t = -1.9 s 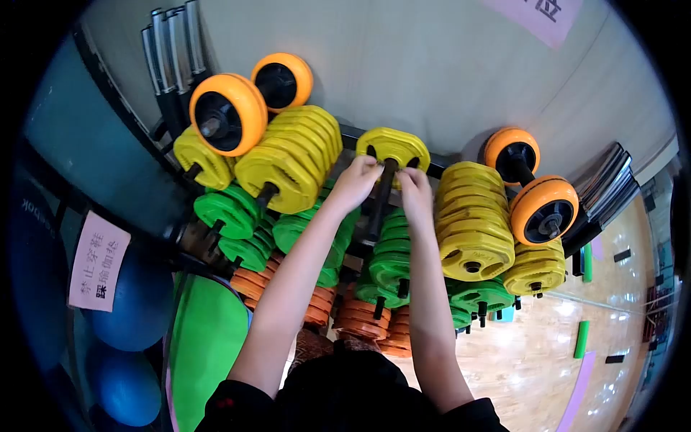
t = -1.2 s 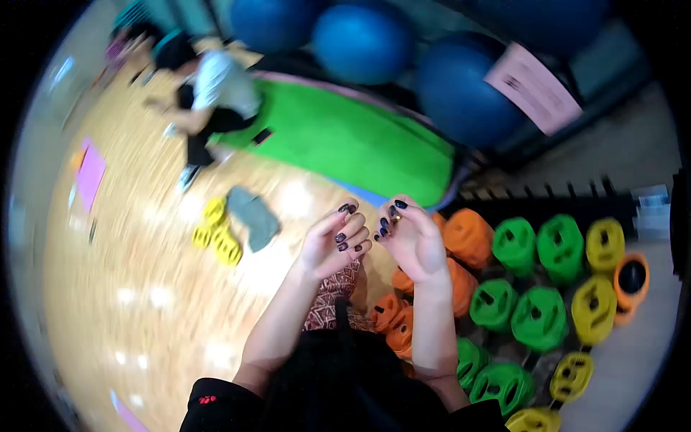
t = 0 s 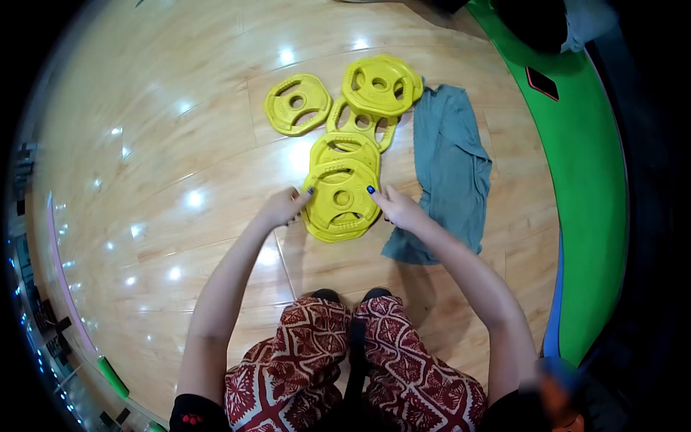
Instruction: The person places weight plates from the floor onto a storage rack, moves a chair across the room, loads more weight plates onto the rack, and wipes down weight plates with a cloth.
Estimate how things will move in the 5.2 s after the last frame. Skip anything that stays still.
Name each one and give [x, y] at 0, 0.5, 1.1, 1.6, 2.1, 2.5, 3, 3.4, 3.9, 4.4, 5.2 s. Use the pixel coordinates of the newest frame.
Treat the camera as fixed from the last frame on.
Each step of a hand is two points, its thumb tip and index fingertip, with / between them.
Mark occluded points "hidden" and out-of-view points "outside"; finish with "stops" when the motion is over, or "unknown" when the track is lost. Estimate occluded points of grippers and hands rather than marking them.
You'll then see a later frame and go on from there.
left hand: [312, 193]/[297, 204] [315, 200]/[311, 213] unknown

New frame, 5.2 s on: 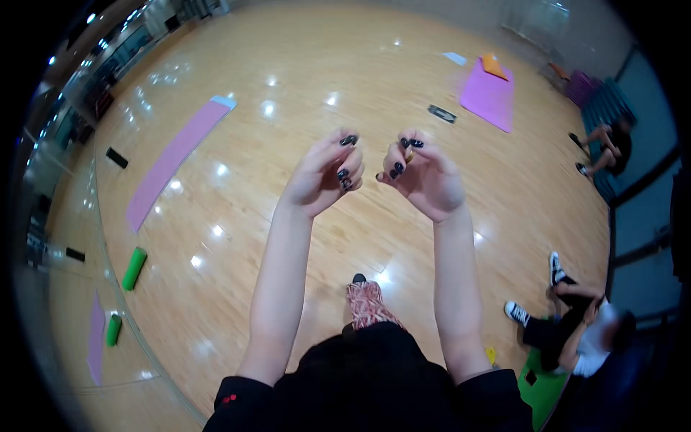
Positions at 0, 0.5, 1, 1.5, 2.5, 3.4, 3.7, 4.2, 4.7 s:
left hand: [344, 143]/[352, 143] [362, 8]/[366, 8] outside outside outside outside outside [515, 1]/[517, 1] [539, 15]/[541, 16]
right hand: [415, 148]/[404, 147] [392, 8]/[387, 6] outside outside outside outside outside [519, 3]/[518, 2] [543, 17]/[542, 16]

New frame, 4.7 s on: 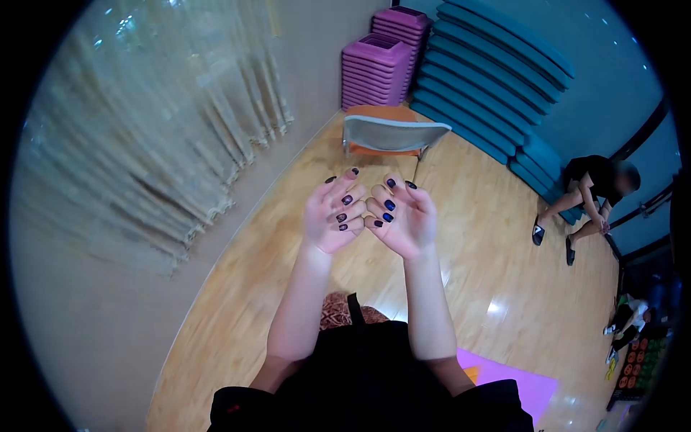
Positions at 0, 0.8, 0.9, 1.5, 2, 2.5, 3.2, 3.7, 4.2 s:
chair with orange seat and gray backrest: [387, 132] [382, 145] [382, 146] hidden hidden hidden hidden hidden hidden
left hand: [331, 182]/[354, 171] [351, 150]/[342, 154] unknown
right hand: [413, 188]/[398, 187] [427, 141]/[433, 147] [423, 148]/[431, 157] unknown

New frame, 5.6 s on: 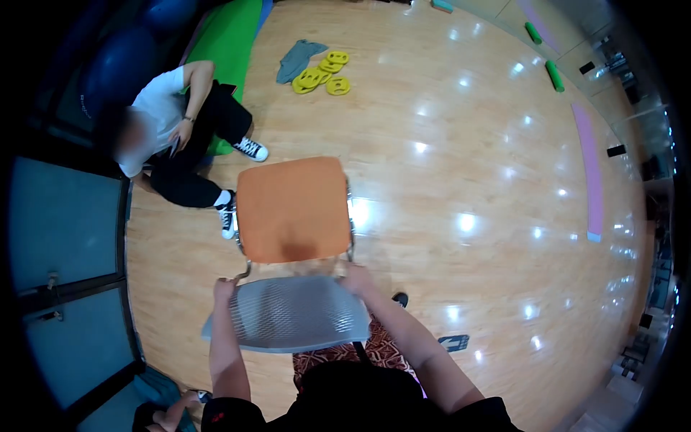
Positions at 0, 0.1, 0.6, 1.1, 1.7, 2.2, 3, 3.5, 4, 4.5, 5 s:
yellow weight plate: [308, 79] [308, 79] [308, 79] [308, 79] [308, 79] [308, 79] [325, 28] outside outside outside outside
left hand: [236, 277]/[228, 279] [238, 263]/[238, 264] [452, 193]/[452, 186] [473, 21]/[471, 19] [405, 14]/[400, 15] [348, 36]/[349, 41] [322, 25]/[322, 27] outside outside outside outside
right hand: [340, 278]/[342, 263] [336, 266]/[334, 246] [495, 175]/[482, 172] [503, 53]/[495, 51] outside [347, 23]/[344, 25] [326, 20]/[328, 23] outside outside outside outside

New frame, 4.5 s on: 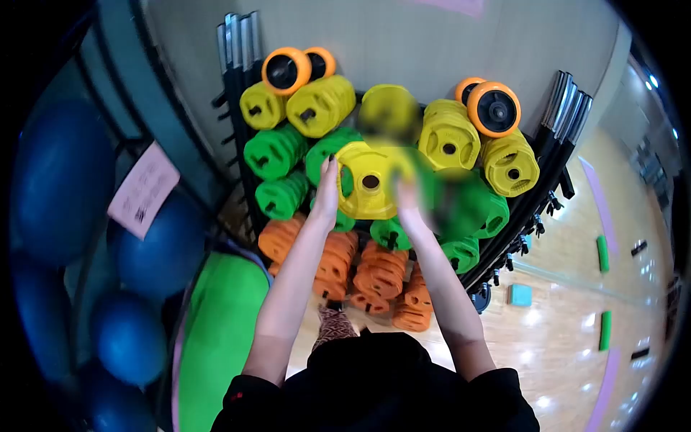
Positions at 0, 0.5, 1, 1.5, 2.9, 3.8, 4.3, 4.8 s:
yellow weight plate: [369, 181] [375, 110] [375, 110] [382, 101] [383, 107] stops
left hand: [333, 166]/[338, 167] [349, 111]/[360, 111] [354, 109]/[358, 107] [362, 101]/[360, 99] outside outside outside outside
right hand: [397, 178]/[401, 172] [398, 111]/[409, 116] [388, 113]/[414, 118] [387, 102]/[411, 97] outside outside outside outside

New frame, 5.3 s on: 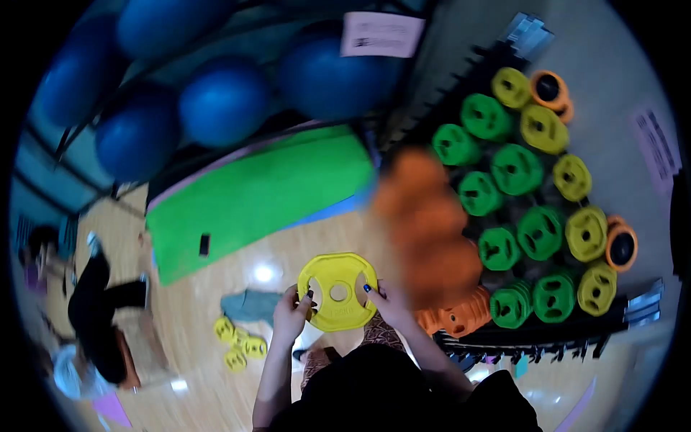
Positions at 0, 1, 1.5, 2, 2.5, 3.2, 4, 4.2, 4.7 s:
yellow weight plate: [338, 292] [575, 175] [578, 175] [584, 166] hidden hidden hidden hidden hidden
left hand: [315, 294]/[313, 287] [561, 155]/[560, 162] [569, 156]/[569, 165] [571, 154]/[564, 150] [424, 207]/[424, 202] [212, 388]/[212, 380] [267, 350]/[274, 349] [257, 359]/[260, 364] [253, 347]/[249, 349]
right hand: [373, 288]/[376, 290] [582, 186]/[584, 197] unknown

